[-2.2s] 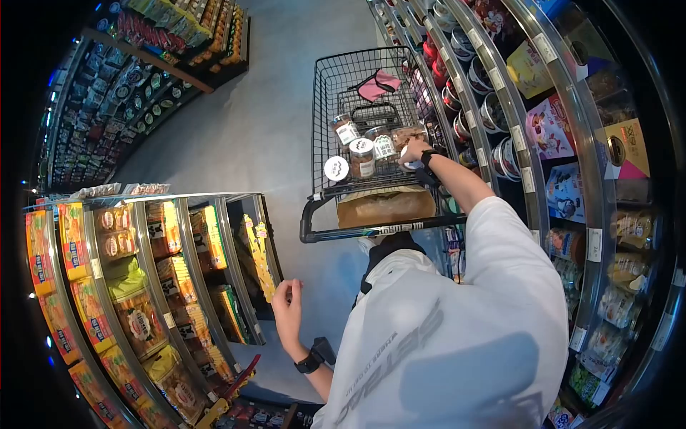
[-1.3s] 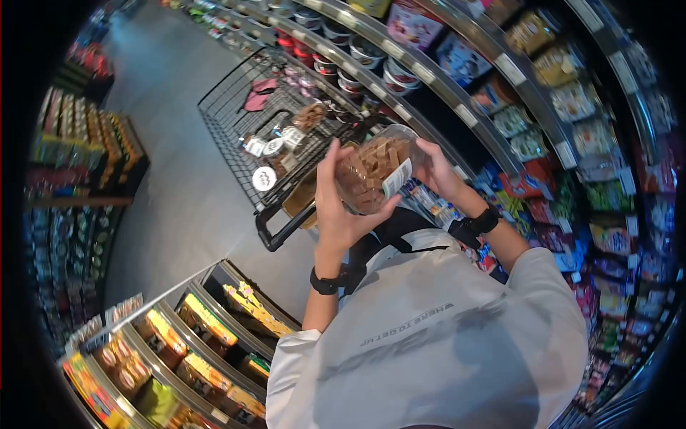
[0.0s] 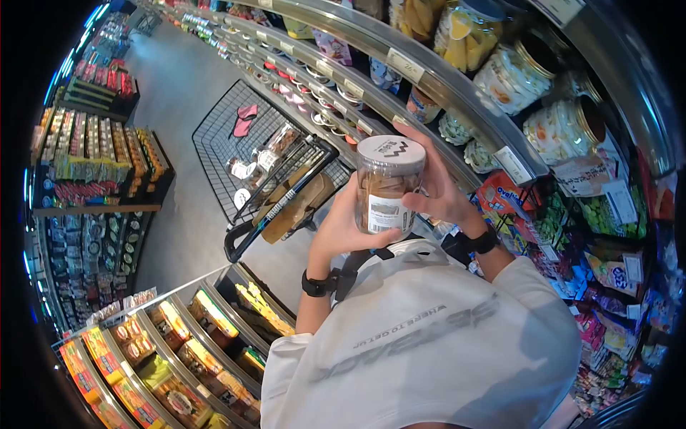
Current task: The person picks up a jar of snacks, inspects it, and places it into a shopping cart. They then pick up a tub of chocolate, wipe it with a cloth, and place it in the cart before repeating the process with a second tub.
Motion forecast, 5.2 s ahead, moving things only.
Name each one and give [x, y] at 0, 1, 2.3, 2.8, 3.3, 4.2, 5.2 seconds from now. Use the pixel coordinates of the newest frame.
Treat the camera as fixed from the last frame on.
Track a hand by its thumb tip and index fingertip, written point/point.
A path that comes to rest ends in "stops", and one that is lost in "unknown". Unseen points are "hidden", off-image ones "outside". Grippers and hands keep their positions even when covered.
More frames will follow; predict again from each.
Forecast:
clear snack jar with white lid: [388, 184] [390, 222] [384, 211] [374, 216] [369, 232] [370, 226] [366, 216]
left hand: [399, 235]/[379, 166] [397, 272]/[383, 179] [365, 202]/[374, 170] [338, 192]/[372, 182] [330, 201]/[372, 192] [379, 255]/[373, 190] [361, 229]/[360, 197]
right hand: [405, 203]/[398, 127] [379, 253]/[417, 177] [372, 247]/[429, 184] [395, 232]/[418, 181] [385, 252]/[412, 186] [382, 236]/[405, 187] [383, 218]/[389, 176]

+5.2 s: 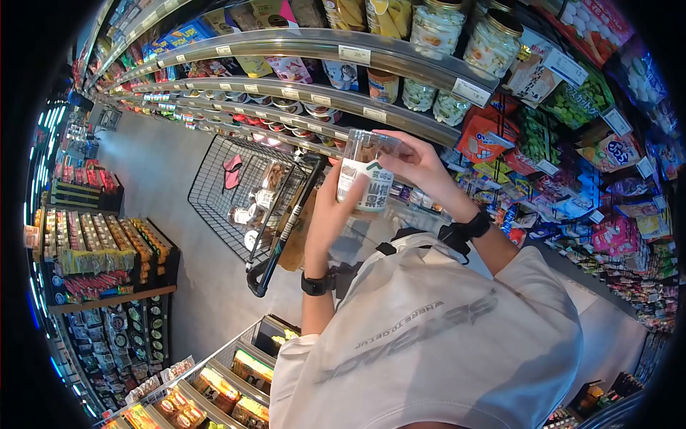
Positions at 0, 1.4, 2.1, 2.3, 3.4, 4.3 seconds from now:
clear snack jar with white lid: [368, 172] [402, 137] [415, 113] [412, 109] hidden hidden
clear snack jar with white lid: [256, 214] [256, 214] [256, 214] [256, 214] [256, 214] [225, 199]
left hand: [368, 180]/[357, 163] [311, 315]/[310, 297] [326, 270]/[314, 247] [326, 272]/[315, 250] [225, 204]/[225, 206] [225, 194]/[213, 199]
right hand: [382, 163]/[374, 133] [402, 148]/[412, 118] [414, 115]/[425, 108] [412, 113]/[425, 104] [375, 144]/[373, 137] [348, 140]/[346, 133]

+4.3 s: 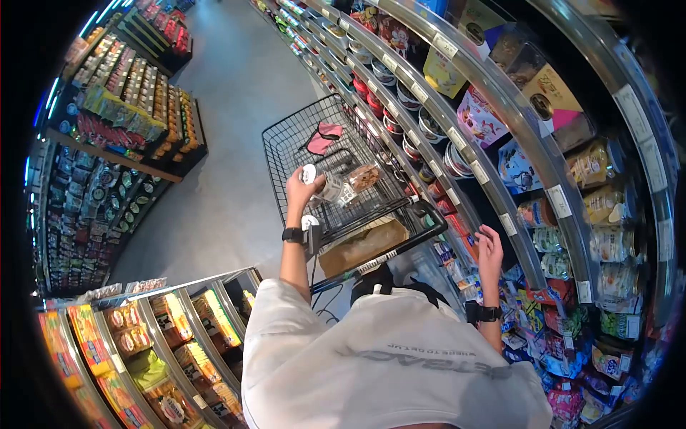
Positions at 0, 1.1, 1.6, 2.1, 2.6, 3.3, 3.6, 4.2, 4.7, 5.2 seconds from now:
clear snack jar with white lid: [320, 183] [478, 313] [463, 332] [458, 315] [440, 311] [413, 315] [454, 291] [514, 265] [524, 242] hidden
left hand: [323, 178]/[302, 167] [466, 331]/[473, 283] [455, 352]/[469, 301] [434, 341]/[437, 282] [438, 323]/[432, 288] [402, 328]/[405, 292] [351, 286]/[338, 265] [364, 278]/[348, 264] stops
right hand: [482, 237]/[483, 227] [459, 339]/[500, 295] [439, 343]/[491, 334] [453, 342]/[474, 300] [460, 339]/[449, 300] [411, 334]/[433, 297] [444, 304]/[471, 291] [503, 269]/[517, 266] [525, 244]/[539, 242] [527, 239]/[537, 237]

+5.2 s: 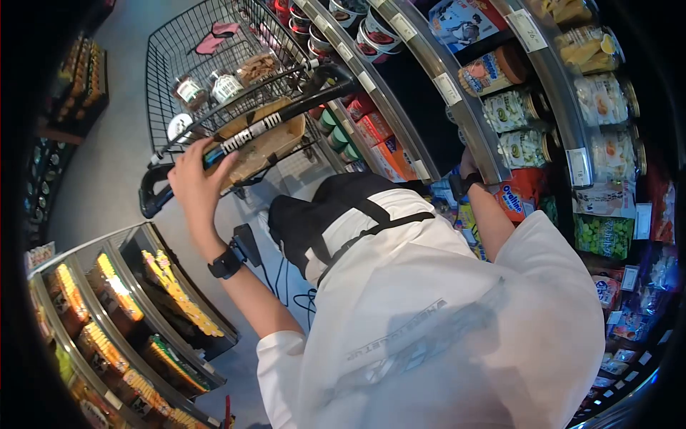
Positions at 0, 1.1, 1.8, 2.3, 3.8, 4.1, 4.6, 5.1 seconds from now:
clear snack jar with white lid: [225, 88] [225, 88] [225, 82] outside [179, 260] [179, 236] [259, 157] [356, 169]
left hand: [233, 155]/[209, 140] [218, 70]/[213, 76] [232, 87]/[224, 88] outside [202, 253]/[206, 149] [219, 211]/[210, 137] [308, 164]/[274, 98] [359, 193]/[332, 116]
right hand: [465, 140]/[477, 140] [437, 140]/[449, 138] [427, 144]/[437, 135] [429, 105]/[423, 93] [226, 318]/[270, 189] [224, 296]/[276, 166] [276, 231]/[354, 103] [355, 224]/[355, 138]

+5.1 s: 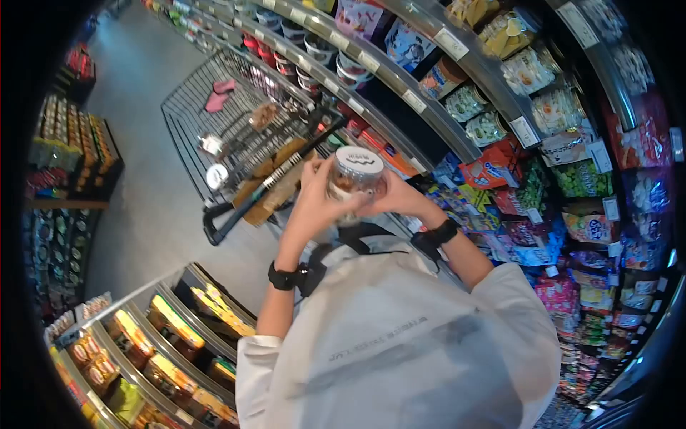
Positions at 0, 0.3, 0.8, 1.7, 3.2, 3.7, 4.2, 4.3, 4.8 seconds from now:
clear snack jar with white lid: [355, 182] [397, 160] [427, 137] [428, 122] hidden hidden hidden hidden hidden
clear snack jar with white lid: [264, 115] [264, 115] [264, 115] [264, 115] [262, 113] [252, 99] [247, 70] [263, 76] [350, 147]
left hand: [360, 195]/[335, 155] [281, 168]/[260, 152] [281, 190]/[251, 180] [272, 190]/[255, 182] [264, 123]/[247, 114] [254, 110]/[243, 110] [237, 86]/[231, 96] [240, 95]/[244, 102] [314, 148]/[320, 155]
right hand: [362, 213]/[352, 163] [384, 178]/[402, 145] [416, 146]/[436, 133] [421, 120]/[434, 123] [429, 178]/[440, 174] [406, 150]/[412, 145] [374, 113]/[369, 106] [370, 119]/[364, 106] [360, 155]/[355, 115]

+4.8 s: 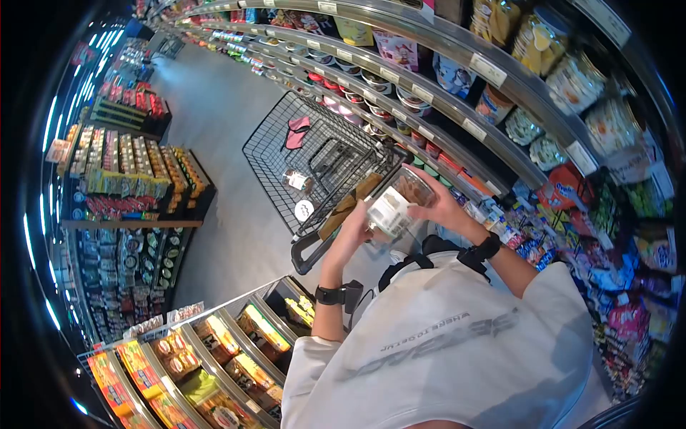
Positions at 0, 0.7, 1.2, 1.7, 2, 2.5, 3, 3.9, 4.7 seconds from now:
clear snack jar with white lid: [400, 204] [442, 213] [514, 182] [513, 165] hidden hidden hidden hidden hidden
clear snack jar with white lid: [304, 211] [304, 211] [304, 211] [304, 211] [304, 211] [304, 211] [303, 207] [290, 169] [403, 204]
left hand: [370, 205]/[381, 205] [365, 232]/[355, 215] [352, 227]/[331, 219] [352, 226]/[335, 220] [353, 225]/[338, 222] [299, 202]/[301, 206] [311, 198]/[299, 199] [289, 171]/[276, 167] [404, 209]/[380, 184]
right hand: [409, 211]/[405, 167] [442, 230]/[459, 195] [505, 193]/[523, 176] [512, 169]/[520, 164] [515, 171]/[519, 169] [502, 174]/[510, 170] [497, 182]/[505, 177] [416, 163]/[414, 156] [429, 219]/[415, 196]

